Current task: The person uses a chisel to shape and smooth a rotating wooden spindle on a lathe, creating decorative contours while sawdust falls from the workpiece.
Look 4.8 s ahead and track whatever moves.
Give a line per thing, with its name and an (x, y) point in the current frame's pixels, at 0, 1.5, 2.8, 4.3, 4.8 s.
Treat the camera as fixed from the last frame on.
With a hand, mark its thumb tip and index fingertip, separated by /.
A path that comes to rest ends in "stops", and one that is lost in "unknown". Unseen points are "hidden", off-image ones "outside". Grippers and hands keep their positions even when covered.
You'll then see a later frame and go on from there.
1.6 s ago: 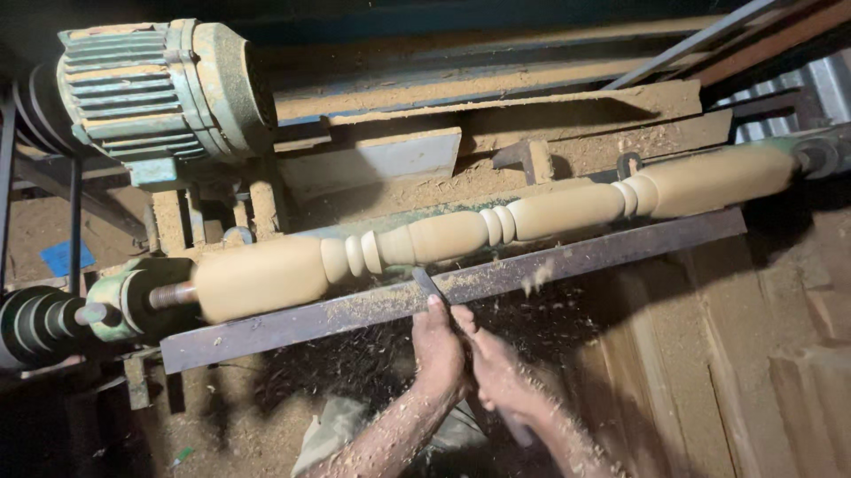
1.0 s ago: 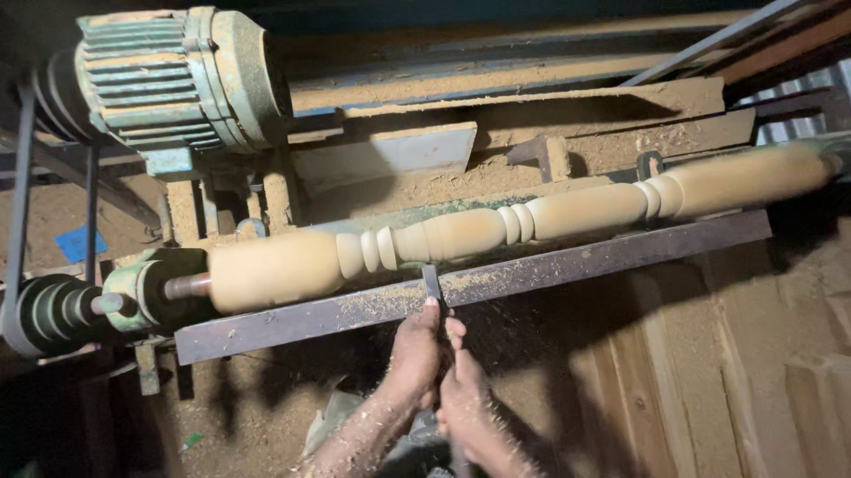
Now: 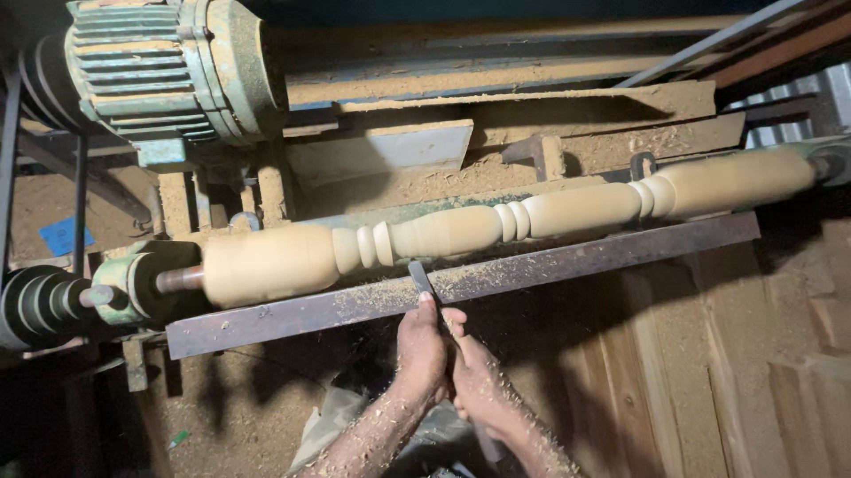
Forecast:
metal wood-turning chisel: (451, 348) (444, 352) (492, 332) (465, 353) (503, 341)
left hand: (422, 296)/(456, 318) (445, 293)/(464, 312) (456, 282)/(491, 300) (456, 293)/(482, 322) (472, 288)/(504, 301)
right hand: (456, 337)/(446, 344) (450, 358)/(453, 340) (494, 315)/(486, 335) (470, 359)/(470, 338) (504, 328)/(494, 332)

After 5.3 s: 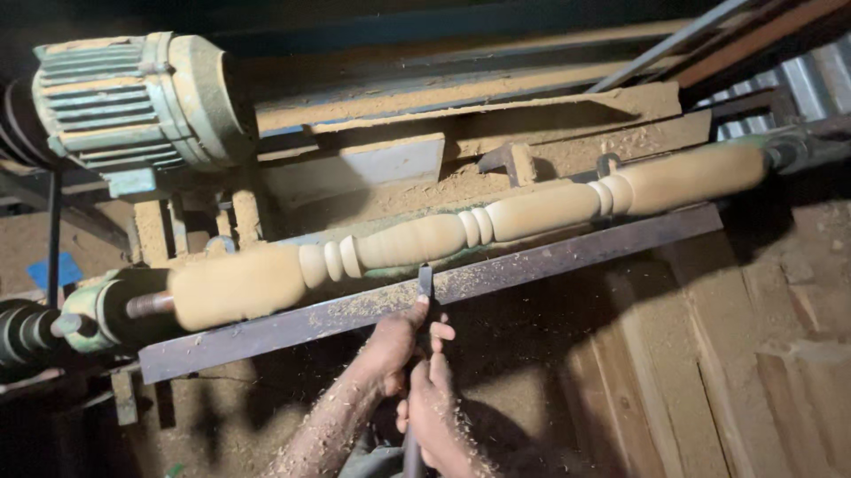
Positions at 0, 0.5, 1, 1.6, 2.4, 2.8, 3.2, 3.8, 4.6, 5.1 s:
metal wood-turning chisel: (420, 356) (456, 343) (405, 363) (440, 352) (408, 354) (407, 349) (402, 345) (478, 370) (571, 310) (566, 319)
left hand: (418, 300)/(440, 323) (421, 296)/(457, 310) (405, 304)/(428, 323) (411, 300)/(450, 316) (385, 303)/(419, 323) (375, 311)/(411, 328) (369, 308)/(406, 322) (400, 308)/(445, 324) (553, 265)/(578, 276) (568, 266)/(595, 286)
right hand: (419, 364)/(430, 338) (455, 339)/(443, 336) (406, 360)/(405, 351) (440, 344)/(432, 352) (406, 349)/(397, 356) (406, 351)/(401, 357) (396, 340)/(392, 354) (476, 384)/(475, 376) (579, 322)/(567, 299) (561, 339)/(559, 312)

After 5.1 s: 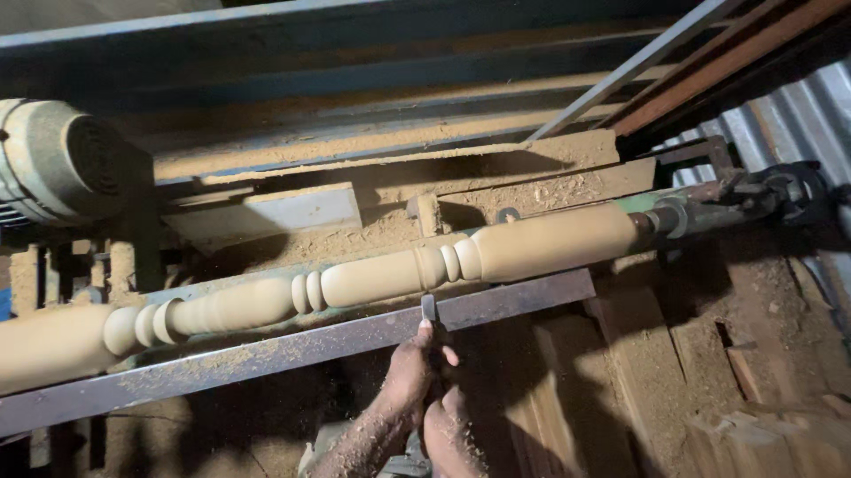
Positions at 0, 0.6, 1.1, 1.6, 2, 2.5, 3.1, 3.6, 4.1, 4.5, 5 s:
metal wood-turning chisel: (432, 377) (447, 370) (429, 372) (461, 371) (458, 373) (425, 375) (439, 372) (451, 373) (460, 360) (450, 376) (431, 374)
left hand: (423, 323)/(448, 347) (419, 316)/(454, 340) (425, 316)/(448, 341) (428, 313)/(464, 339) (420, 317)/(458, 341) (422, 316)/(446, 341) (422, 312)/(452, 343) (417, 314)/(455, 342) (416, 312)/(455, 330) (409, 321)/(448, 342) (405, 318)/(441, 346)
right hand: (438, 395)/(443, 364) (458, 374)/(447, 362) (433, 388)/(434, 364) (470, 372)/(456, 342) (472, 380)/(458, 351) (428, 392)/(430, 372) (446, 394)/(450, 371) (451, 376)/(445, 366) (464, 358)/(445, 336) (460, 378)/(442, 353) (438, 387)/(429, 361)

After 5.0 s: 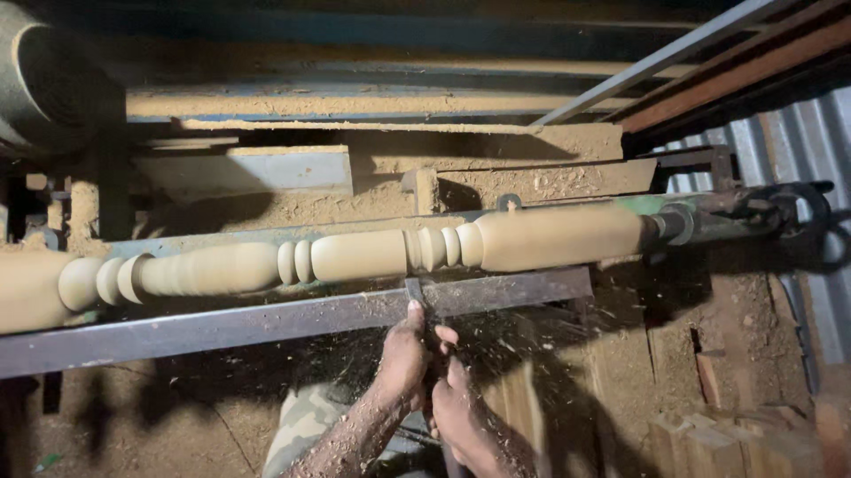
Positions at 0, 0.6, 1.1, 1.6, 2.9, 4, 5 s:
metal wood-turning chisel: (432, 364) (428, 363) (437, 356) (439, 359) (435, 360) (456, 363) (447, 367)
left hand: (410, 305)/(445, 337) (434, 301)/(452, 321) (437, 296)/(455, 321) (435, 296)/(455, 322) (434, 295)/(453, 324) (430, 301)/(464, 331) (429, 301)/(456, 335)
right hand: (438, 377)/(431, 349) (431, 380)/(436, 367) (436, 373)/(441, 347) (436, 377)/(438, 354) (435, 389)/(448, 367) (453, 365)/(444, 341) (451, 375)/(449, 350)

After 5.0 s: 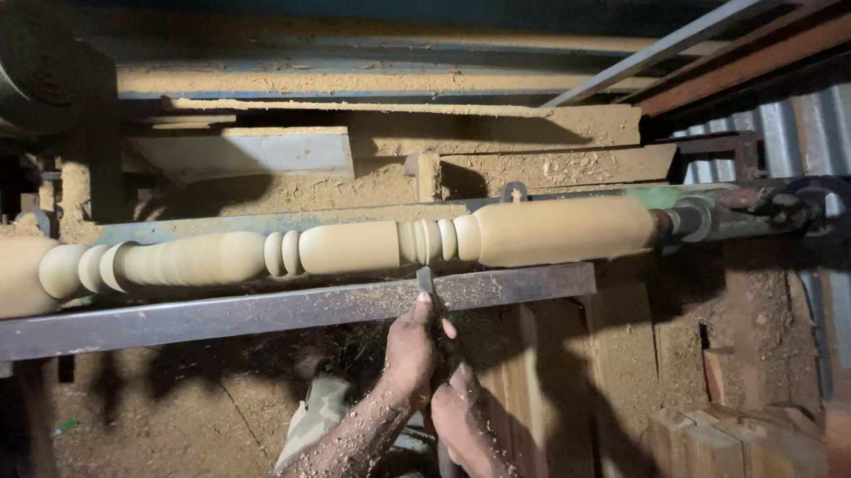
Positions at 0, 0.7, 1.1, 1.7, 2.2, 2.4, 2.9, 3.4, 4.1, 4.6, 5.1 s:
metal wood-turning chisel: (436, 364) (452, 356) (423, 362) (440, 364) (424, 369) (418, 367) (420, 364) (426, 363) (434, 361) (438, 352) (421, 359)
left hand: (419, 296)/(445, 333) (411, 298)/(452, 319) (404, 294)/(438, 326) (406, 296)/(441, 326) (407, 294)/(437, 329) (413, 296)/(436, 333) (416, 295)/(434, 332) (415, 293)/(438, 332) (406, 294)/(438, 329) (396, 297)/(434, 320) (390, 297)/(422, 327)
right hand: (441, 372)/(441, 345) (450, 345)/(438, 339) (423, 365)/(416, 352) (443, 366)/(431, 352) (431, 373)/(425, 345) (421, 372)/(425, 347) (418, 366)/(422, 344) (431, 371)/(433, 345) (433, 361)/(423, 347) (444, 350)/(432, 333) (431, 366)/(419, 327)

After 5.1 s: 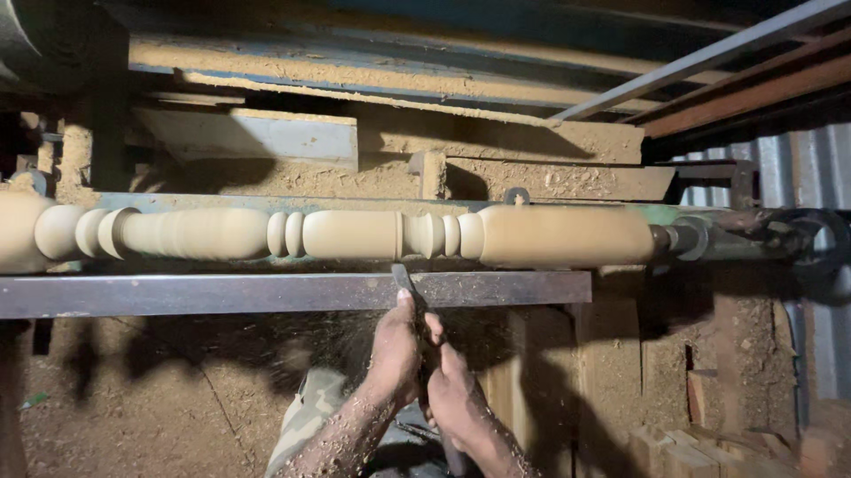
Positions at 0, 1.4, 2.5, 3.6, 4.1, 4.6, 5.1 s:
left hand: (401, 295)/(431, 327) (404, 288)/(434, 318) (418, 298)/(432, 326) (418, 296)/(435, 328) (413, 296)/(435, 325) (408, 301)/(433, 318) (405, 301)/(434, 326)
right hand: (437, 367)/(426, 327) (418, 370)/(421, 347) (410, 371)/(410, 354) (420, 374)/(423, 347) (431, 370)/(421, 340) (444, 353)/(432, 321) (432, 360)/(416, 345)

